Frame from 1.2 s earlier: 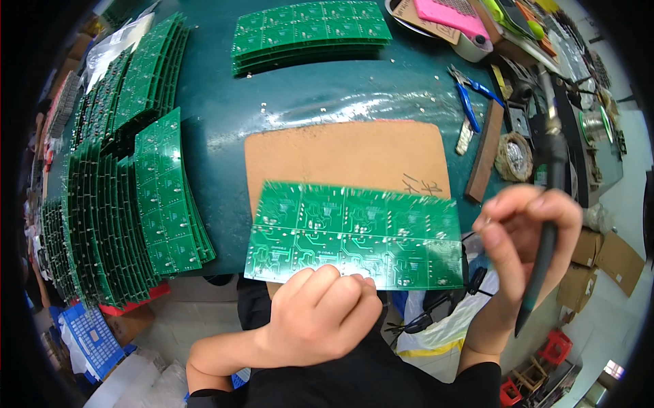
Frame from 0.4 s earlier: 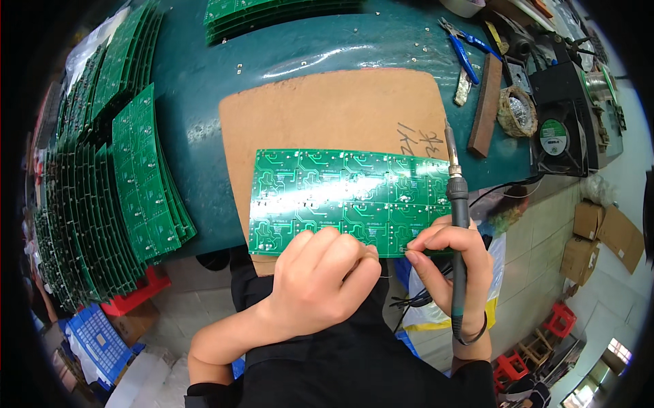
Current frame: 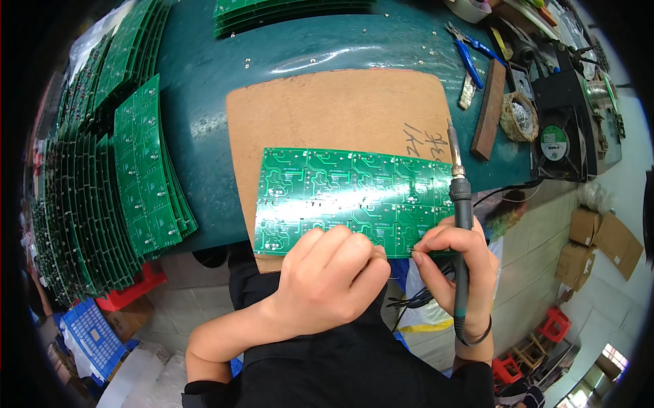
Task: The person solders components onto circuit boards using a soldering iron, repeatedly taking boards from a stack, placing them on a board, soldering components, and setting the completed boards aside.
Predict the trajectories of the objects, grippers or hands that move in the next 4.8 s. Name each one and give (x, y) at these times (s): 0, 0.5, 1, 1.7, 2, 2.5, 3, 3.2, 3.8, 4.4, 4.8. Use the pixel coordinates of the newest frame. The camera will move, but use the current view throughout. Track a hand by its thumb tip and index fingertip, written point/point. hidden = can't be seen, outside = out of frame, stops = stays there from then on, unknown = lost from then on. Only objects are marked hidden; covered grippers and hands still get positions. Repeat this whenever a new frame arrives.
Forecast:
green circuit board panel: (357, 202) (357, 202) (357, 201) (358, 199) (357, 200) (358, 199) (358, 198) (358, 197) (382, 177) (350, 178) (363, 179)
soldering iron with dark handle: (463, 211) (462, 211) (463, 209) (476, 212) (458, 207) (457, 211) (483, 197) (487, 205) (459, 105) (396, 94) (442, 100)
left hand: (368, 254)/(363, 267) (371, 262)/(368, 267) (370, 273)/(369, 266) (382, 260)/(386, 255) (383, 258)/(384, 255) (387, 255)/(384, 255) (389, 249)/(386, 253) (388, 245)/(389, 247) (373, 169)/(376, 151) (349, 133)/(354, 119) (355, 152)/(354, 139)
right hand: (418, 254)/(433, 244) (423, 256)/(432, 242) (425, 254)/(424, 241) (435, 252)/(439, 237) (434, 266)/(427, 240) (435, 271)/(421, 241) (431, 245)/(443, 232) (432, 250)/(441, 240) (441, 165)/(437, 140) (385, 138)/(375, 116) (419, 145)/(419, 109)

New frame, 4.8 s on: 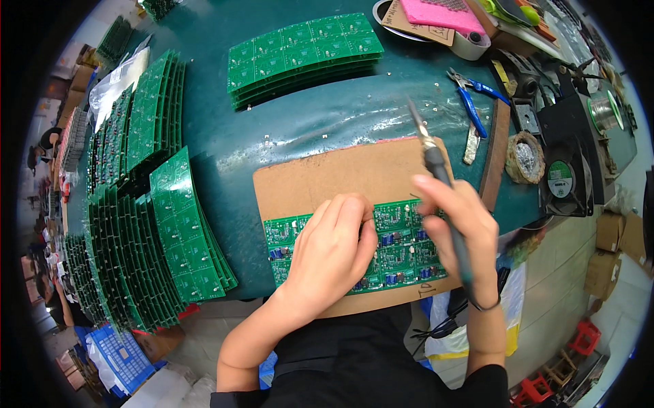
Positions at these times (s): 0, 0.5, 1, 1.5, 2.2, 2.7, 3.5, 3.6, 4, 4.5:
green circuit board panel: (374, 248) (373, 246) (373, 248) (374, 247) (372, 284) (377, 280) (378, 282) (378, 285) (373, 292) (364, 291)
soldering iron with dark handle: (439, 175) (435, 262) (434, 265) (522, 227) (508, 270) (508, 271) (506, 276) (505, 276) (505, 282) (502, 281)
left hand: (367, 224)/(365, 215) (365, 221)/(364, 214) (367, 223)/(370, 215) (365, 225)/(371, 215) (329, 306)/(339, 307) (345, 303)/(382, 301) (355, 306)/(383, 301) (352, 306)/(378, 300) (342, 308)/(370, 306) (332, 311)/(359, 302)
right hand: (420, 218)/(418, 189) (440, 275)/(436, 256) (437, 275)/(433, 257) (512, 223)/(518, 203) (460, 288)/(474, 285) (461, 288)/(475, 289) (457, 295)/(473, 297) (453, 297)/(472, 299) (446, 301)/(471, 306) (449, 300)/(469, 305)

